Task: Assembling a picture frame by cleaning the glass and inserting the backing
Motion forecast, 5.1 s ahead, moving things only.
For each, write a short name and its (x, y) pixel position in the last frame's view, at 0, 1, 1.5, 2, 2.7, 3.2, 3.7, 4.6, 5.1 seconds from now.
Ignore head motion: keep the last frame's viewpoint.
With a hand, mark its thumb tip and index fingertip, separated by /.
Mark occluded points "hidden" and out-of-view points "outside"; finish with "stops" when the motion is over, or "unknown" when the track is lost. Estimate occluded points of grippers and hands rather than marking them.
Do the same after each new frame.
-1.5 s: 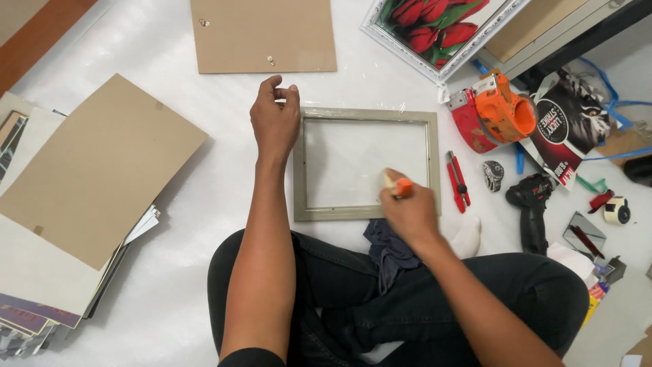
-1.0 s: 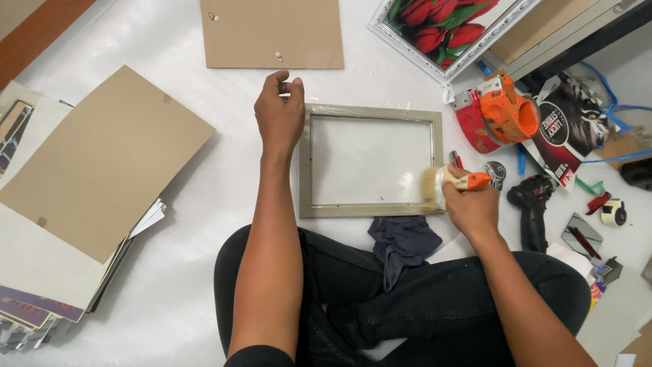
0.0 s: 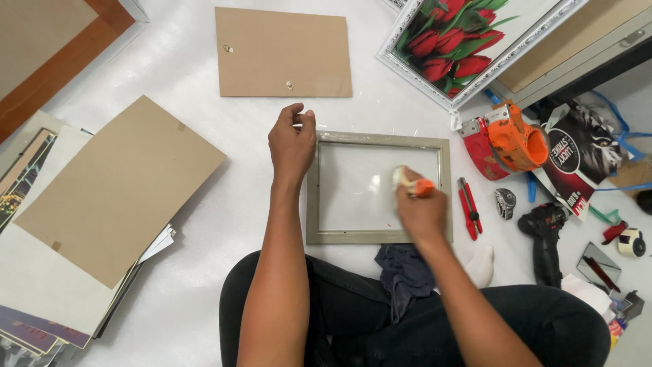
paintbrush with orange-tipped wooden handle: (410, 183) (348, 150) (356, 156) (439, 196) (418, 193) (343, 191) (347, 208) (448, 204) (347, 174)
right hand: (396, 188)/(402, 169) (336, 159)/(336, 137) (350, 160)/(350, 139) (439, 200)/(436, 182) (418, 202)/(413, 186) (333, 196)/(326, 179) (344, 216)/(337, 195) (448, 208)/(442, 192) (340, 183)/(333, 163)

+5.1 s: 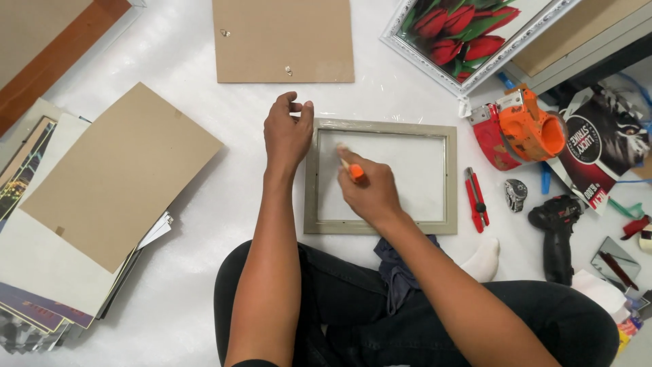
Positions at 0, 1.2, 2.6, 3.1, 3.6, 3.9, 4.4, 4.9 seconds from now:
paintbrush with orange-tipped wooden handle: (349, 165) (389, 162) (255, 159) stops
folded white tissue: hidden (310, 131) (417, 162) (446, 171) (453, 170) (450, 168) (438, 164) (434, 154)
left hand: (308, 104)/(294, 98) (408, 156)/(386, 162) (403, 169)/(392, 146) (428, 173)/(418, 166) (419, 157)/(420, 169) (421, 163)/(425, 175) (419, 167)/(411, 164) (416, 168)/(405, 156)
right hand: (342, 174)/(337, 154) (443, 161)/(434, 152) (446, 176)/(438, 154) (447, 168)/(438, 166) (450, 166)/(441, 164) (446, 164)/(439, 160) (437, 188)/(430, 159) (428, 177)/(426, 174)

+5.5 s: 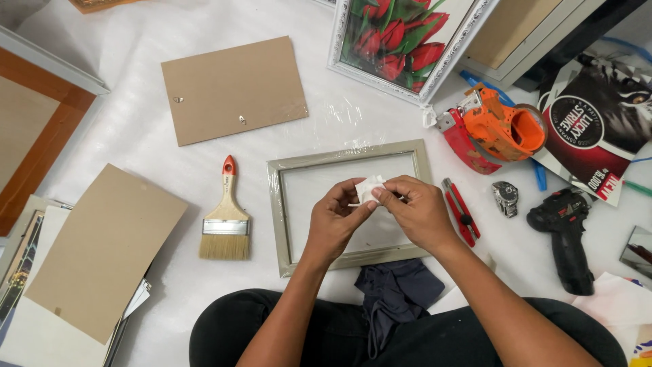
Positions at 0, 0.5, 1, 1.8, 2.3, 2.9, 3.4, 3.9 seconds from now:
folded white tissue: (370, 191) (373, 197) (376, 199) (400, 180) (392, 167) (386, 165) (374, 166) (363, 168)
left hand: (375, 206)/(363, 182) (371, 204)/(362, 179) (373, 203)/(364, 184) (294, 170)/(291, 167) (265, 191)/(257, 182) (224, 181)/(229, 175) (232, 176)/(238, 172) (265, 187)/(267, 186)
right hand: (378, 190)/(378, 195) (379, 204)/(378, 195) (372, 207)/(372, 204) (409, 188)/(399, 182) (390, 188)/(397, 167) (389, 172)/(388, 166) (287, 193)/(282, 189) (370, 176)/(363, 170)

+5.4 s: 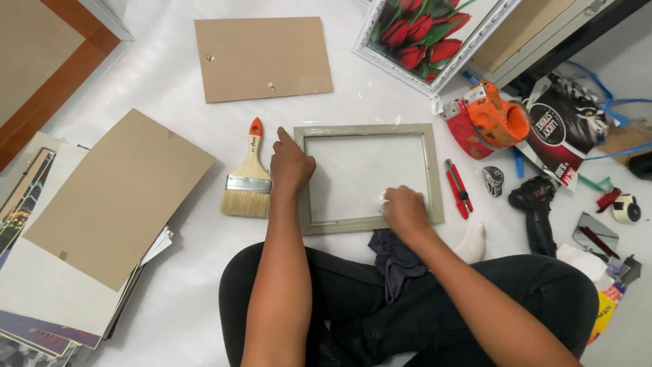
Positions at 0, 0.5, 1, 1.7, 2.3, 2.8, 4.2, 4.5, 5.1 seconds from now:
folded white tissue: (383, 199) (325, 205) (421, 192) (369, 179) (330, 172) (411, 153) (415, 150) (421, 199) (322, 201)
left hand: (308, 161)/(278, 133) (307, 158)/(281, 134) (305, 170)/(282, 142) (310, 171)/(285, 142) (304, 171)/(290, 154) stops
right hand: (390, 204)/(387, 202) (330, 213)/(328, 214) (426, 196)/(424, 195) (373, 185)/(372, 187) (334, 179)/(328, 178) (417, 158)/(412, 155) (420, 153)/(416, 155) (425, 201)/(425, 204) (327, 203)/(325, 205)

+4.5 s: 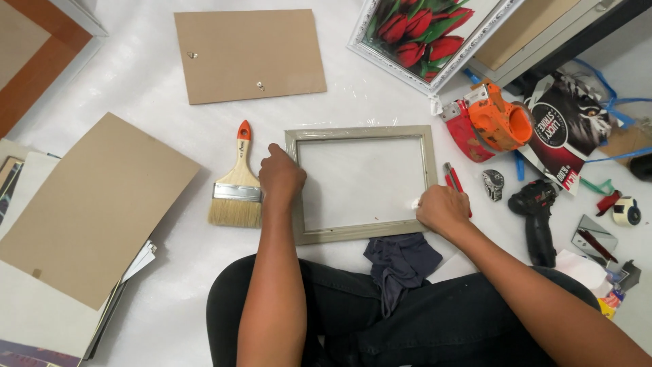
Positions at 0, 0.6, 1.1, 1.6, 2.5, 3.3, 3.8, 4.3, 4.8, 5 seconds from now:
folded white tissue: (418, 205) (316, 207) (373, 185) (361, 165) (405, 148) (333, 147) (302, 153) (311, 182) (305, 236) (312, 231)
right hand: (422, 207)/(422, 209) (321, 210)/(319, 211) (377, 192)/(376, 193) (366, 171)/(363, 166) (409, 154)/(406, 150) (339, 151)/(333, 149) (310, 154)/(304, 156) (320, 185)/(313, 187) (314, 235)/(314, 240) (321, 226)/(314, 229)

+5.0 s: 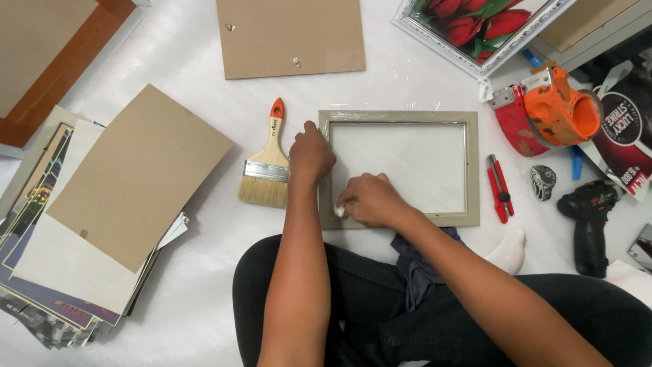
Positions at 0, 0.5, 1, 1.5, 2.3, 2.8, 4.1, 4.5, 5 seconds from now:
folded white tissue: (340, 210) (361, 215) (374, 216) (437, 215) (465, 176) (454, 164) (453, 196) (455, 173) (449, 191)
left hand: (328, 158)/(315, 138) (330, 158)/(317, 137) (331, 157)/(318, 136) (333, 157)/(319, 137) (363, 142)/(338, 114) (457, 168)/(445, 165) (450, 194)/(449, 196) (451, 171)/(450, 174) (447, 187)/(443, 190)
right hand: (350, 206)/(342, 209) (372, 212)/(364, 214) (385, 214)/(377, 216) (444, 211)/(442, 215) (477, 183)/(466, 177) (461, 175)/(454, 165) (573, 122)/(563, 104) (573, 124)/(563, 105) (565, 123)/(555, 107)

